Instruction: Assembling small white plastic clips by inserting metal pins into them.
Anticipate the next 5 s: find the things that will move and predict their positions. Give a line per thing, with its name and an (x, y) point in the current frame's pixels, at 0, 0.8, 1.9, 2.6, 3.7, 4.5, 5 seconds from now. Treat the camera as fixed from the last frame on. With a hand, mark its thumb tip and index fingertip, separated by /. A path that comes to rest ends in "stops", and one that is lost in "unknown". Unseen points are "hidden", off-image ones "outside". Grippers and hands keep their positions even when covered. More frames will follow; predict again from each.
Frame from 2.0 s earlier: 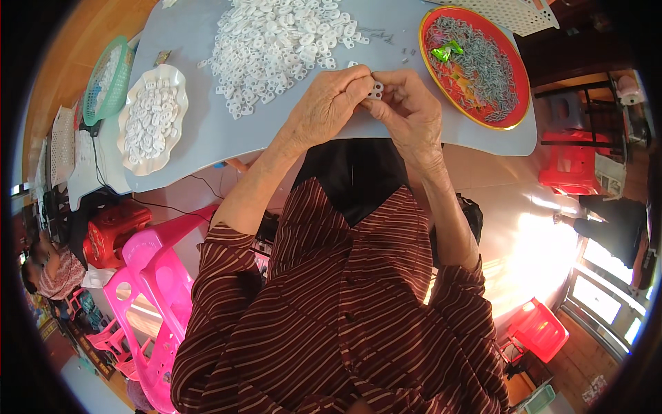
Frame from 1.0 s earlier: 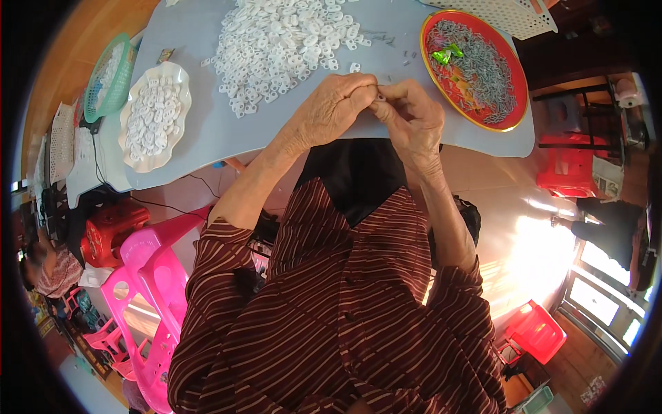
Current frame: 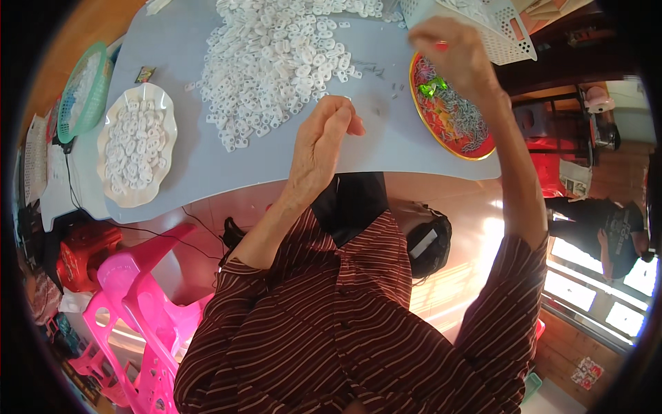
white plastic clip piece: hidden hidden hidden (355, 83) (345, 106) (330, 108) (336, 112)
left hand: (345, 110)/(355, 116) (346, 113)/(357, 120) (353, 117)/(358, 123) (354, 116)/(359, 123) (333, 97)/(355, 115) (324, 110)/(336, 112) (331, 113)/(343, 116)
right hand: (423, 37)/(422, 34) (381, 73)/(380, 74) (355, 70)/(351, 62) (363, 80)/(362, 76) (350, 100)/(343, 95) (384, 78)/(383, 77) (381, 74)/(382, 76)

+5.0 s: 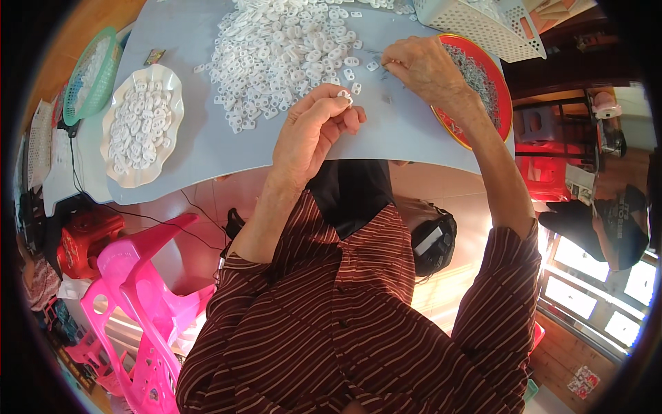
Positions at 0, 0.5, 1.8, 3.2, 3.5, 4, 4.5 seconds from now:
white plastic clip piece: (344, 96) (345, 96) (378, 107) stops
left hand: (339, 97)/(351, 100) (341, 97)/(354, 101) (380, 112)/(379, 115) (378, 117)/(379, 120) (378, 116)/(378, 121) (353, 73)/(354, 62) (354, 61)/(362, 53)
right hand: (390, 63)/(391, 65) (388, 65)/(393, 67) (395, 106)/(393, 87) (396, 104)/(384, 106) (388, 108)/(379, 110) (391, 108)/(386, 107) (388, 110)/(380, 106)

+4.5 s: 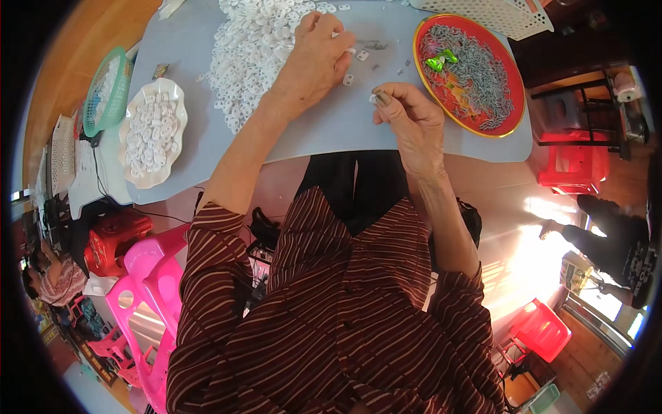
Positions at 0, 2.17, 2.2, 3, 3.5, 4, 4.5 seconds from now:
white plastic clip piece: (373, 98) (374, 104) (374, 104) (378, 110) (378, 100) outside hidden
white plastic clip piece: hidden (374, 101) (374, 101) (377, 109) (378, 99) outside hidden
left hand: (346, 54)/(352, 44) (366, 90)/(359, 102) (366, 91)/(358, 102) (369, 99)/(356, 111) (369, 97)/(360, 110) (351, 98)/(357, 114) (348, 98)/(355, 115)
right hand: (381, 98)/(374, 96) (363, 114)/(372, 89) (363, 114)/(372, 90) (370, 114)/(378, 102) (378, 106)/(376, 92) outside (419, 56)/(417, 53)

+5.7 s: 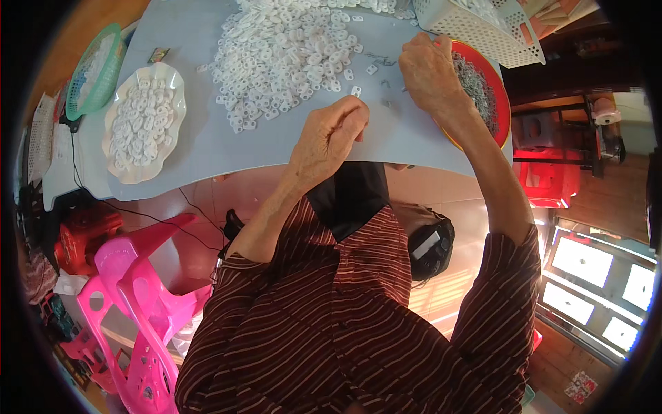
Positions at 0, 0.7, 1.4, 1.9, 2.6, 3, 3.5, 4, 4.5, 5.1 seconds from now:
white plastic clip piece: (356, 91) (356, 91) (356, 91) (356, 91) hidden hidden hidden (376, 108) (385, 112) (384, 111)
small metal pin: hidden hidden hidden (362, 111) (369, 106) (371, 105) (379, 105) (390, 99) stops
left hand: (362, 112)/(359, 126) (362, 114)/(362, 127) (363, 113)/(362, 125) (331, 46)/(336, 41) (345, 97)/(350, 91) (343, 101)/(351, 91) (352, 103)/(358, 94) (371, 101)/(370, 107) (377, 104)/(377, 114) (378, 105)/(376, 112)
right hand: (409, 67)/(406, 69) (407, 73)/(410, 77) (399, 76)/(399, 71) (368, 121)/(369, 109) (373, 116)/(374, 107) (376, 115)/(376, 105) (382, 110)/(382, 101) (391, 106)/(392, 95) stops

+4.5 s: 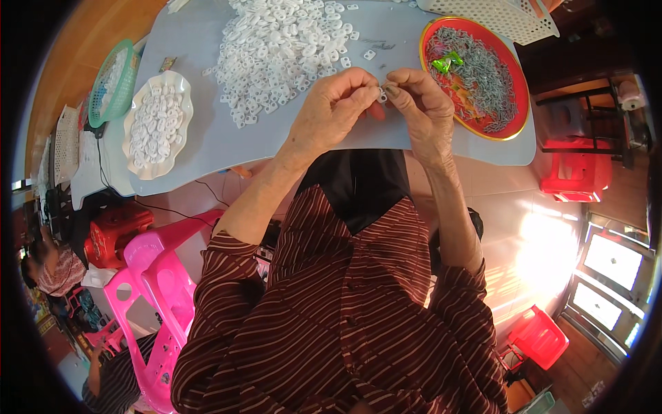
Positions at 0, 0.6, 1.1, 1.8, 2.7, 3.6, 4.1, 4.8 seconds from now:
white plastic clip piece: (382, 95) (381, 95) (383, 92) (378, 97) (381, 92) (391, 86) (394, 87) (386, 95)
white plastic clip piece: hidden hidden hidden hidden hidden (362, 77) (383, 89) (380, 78)
left hand: (374, 89)/(377, 99) (374, 90)/(375, 97) (376, 92)/(376, 94) (370, 103)/(375, 103) (367, 93)/(372, 91) (353, 73)/(364, 74) (375, 90)/(375, 81) (373, 66)/(379, 65)
right hand: (389, 91)/(390, 78) (390, 90)/(392, 77) (391, 91)/(393, 76) (390, 89)/(386, 86) (384, 92)/(382, 90) (393, 86)/(387, 81) stops

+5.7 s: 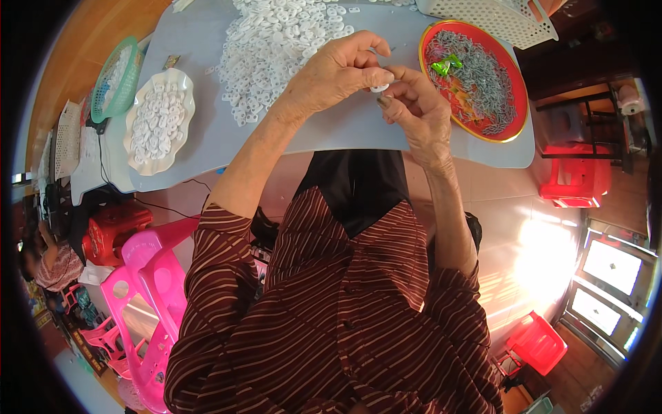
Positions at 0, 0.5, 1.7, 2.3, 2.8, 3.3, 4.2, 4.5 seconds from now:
white plastic clip piece: (381, 100) (387, 93) (385, 87) (383, 91) (384, 95) (384, 93) hidden hidden
left hand: (388, 78)/(389, 61) (394, 76)/(387, 64) (379, 77)/(373, 89) (373, 79)/(369, 89) (376, 82)/(364, 96) (376, 88)/(372, 98) (357, 85)/(348, 112) (362, 91)/(355, 115)
right hand: (382, 99)/(386, 73) (385, 94)/(389, 78) (390, 91)/(395, 76) (377, 100)/(383, 76) (378, 101)/(385, 88) (379, 98)/(386, 90) outside (425, 59)/(424, 49)

